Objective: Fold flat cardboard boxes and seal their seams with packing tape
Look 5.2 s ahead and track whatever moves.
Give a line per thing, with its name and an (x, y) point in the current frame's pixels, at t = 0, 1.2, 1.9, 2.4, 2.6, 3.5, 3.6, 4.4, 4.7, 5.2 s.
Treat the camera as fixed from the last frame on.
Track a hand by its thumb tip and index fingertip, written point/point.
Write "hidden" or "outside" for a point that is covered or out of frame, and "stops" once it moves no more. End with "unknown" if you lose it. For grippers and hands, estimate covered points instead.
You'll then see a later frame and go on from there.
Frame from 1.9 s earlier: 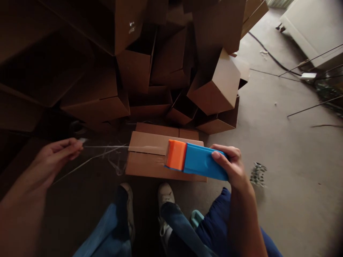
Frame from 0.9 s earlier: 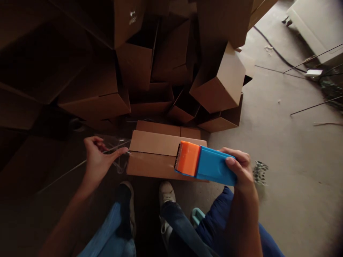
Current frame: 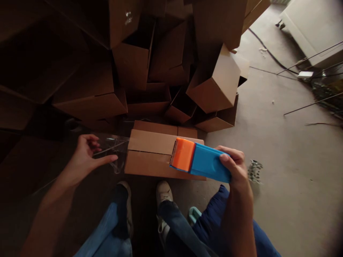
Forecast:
blue and orange tape dispenser: (199, 160) (185, 159) (183, 159) (183, 159) (183, 159) (183, 160) (184, 160) (182, 162) stops
left hand: (114, 156)/(95, 140) (88, 143)/(81, 147) (93, 146)/(84, 146) (102, 144)/(93, 146) (104, 144)/(96, 146) (128, 146)/(124, 149) (133, 149)/(128, 151) (131, 150)/(130, 144) (128, 138)/(129, 132) (137, 141)/(134, 130)
right hand: (219, 154)/(214, 163) (197, 152)/(204, 164) (193, 154)/(199, 164) (193, 154)/(199, 164) (193, 154)/(200, 165) (193, 154)/(199, 165) (193, 154)/(199, 164) (193, 156)/(200, 167) (194, 156)/(201, 166) (191, 156)/(200, 168)

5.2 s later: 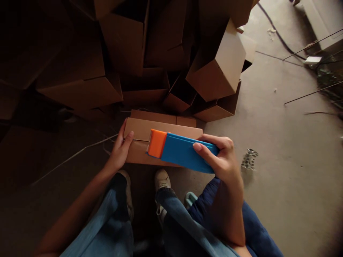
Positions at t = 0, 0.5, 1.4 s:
long narrow cardboard box: (161, 143) (162, 144) (168, 143)
left hand: (133, 130)/(130, 119) (134, 132)/(124, 114) (159, 144)/(157, 116)

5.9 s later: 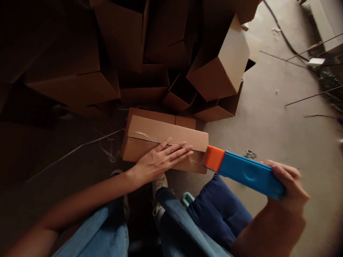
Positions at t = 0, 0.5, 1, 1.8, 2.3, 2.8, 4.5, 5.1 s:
blue and orange tape dispenser: hidden hidden (234, 168) (209, 161) (215, 164) (212, 163) (207, 163) (211, 170)
long narrow cardboard box: (166, 143) (167, 144) (166, 144) (150, 138) (152, 140) stops
left hand: (167, 159)/(192, 151) (176, 159)/(195, 150) (180, 157)/(197, 147) (169, 157)/(179, 143) (175, 160)/(191, 146) (174, 160)/(191, 147) (175, 161)/(195, 150) (179, 162)/(201, 154)

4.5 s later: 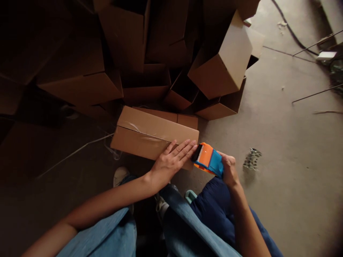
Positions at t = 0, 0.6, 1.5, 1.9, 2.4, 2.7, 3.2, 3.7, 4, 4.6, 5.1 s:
blue and orange tape dispenser: (209, 160) (213, 167) (217, 168) (209, 166) (209, 168) (209, 169) (203, 163) (203, 173) (197, 170) (189, 137) (202, 138)
long narrow cardboard box: (156, 137) (156, 137) (155, 137) (155, 137) (155, 137) (155, 138) (154, 138) (153, 135) (149, 136) (134, 129) (134, 129)
left hand: (177, 157)/(196, 146) (181, 158)/(202, 150) (186, 159)/(201, 151) (185, 160)/(201, 151) (184, 160)/(200, 151) (185, 161)/(201, 152) (186, 160)/(201, 151) (188, 159)/(195, 154) (182, 160)/(192, 154) (159, 152)/(162, 134) (161, 157)/(166, 129)
right hand: (221, 155)/(211, 161) (218, 167)/(217, 167) (225, 169)/(222, 171) (216, 167)/(212, 169) (216, 169)/(211, 171) (214, 168)/(210, 169) (200, 156)/(206, 159) (185, 162)/(186, 162) (191, 161)/(198, 167) (181, 141)/(184, 140) (164, 157)/(178, 129)

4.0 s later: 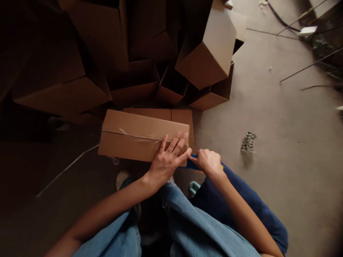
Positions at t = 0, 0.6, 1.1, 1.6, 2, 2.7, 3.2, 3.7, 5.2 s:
blue and orange tape dispenser: (197, 163) (185, 131) (197, 131) (197, 131) (197, 131) (197, 131) (197, 131) (193, 132) hidden
long narrow cardboard box: (145, 137) (122, 133) (122, 133) (127, 133) (143, 144) stops
left hand: (181, 156)/(189, 148) (156, 152)/(156, 133) (159, 156)/(159, 128) (96, 128)/(72, 119) (112, 139)/(105, 144) (123, 138)/(109, 140) (123, 139)/(109, 140) (119, 139)/(106, 142) (176, 194)/(172, 192)
right hand: (190, 154)/(197, 159) (178, 136)/(181, 134) (162, 156)/(171, 126) (170, 143)/(170, 124) (186, 145)/(183, 131) (180, 133)/(175, 127) (187, 129)/(175, 124) (190, 133)/(188, 127) unknown

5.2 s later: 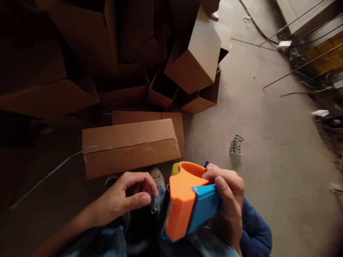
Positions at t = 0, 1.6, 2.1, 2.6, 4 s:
blue and orange tape dispenser: hidden (204, 133) (200, 134) (191, 133) (190, 137)
left hand: (153, 201)/(154, 199) (114, 148)/(99, 161) unknown

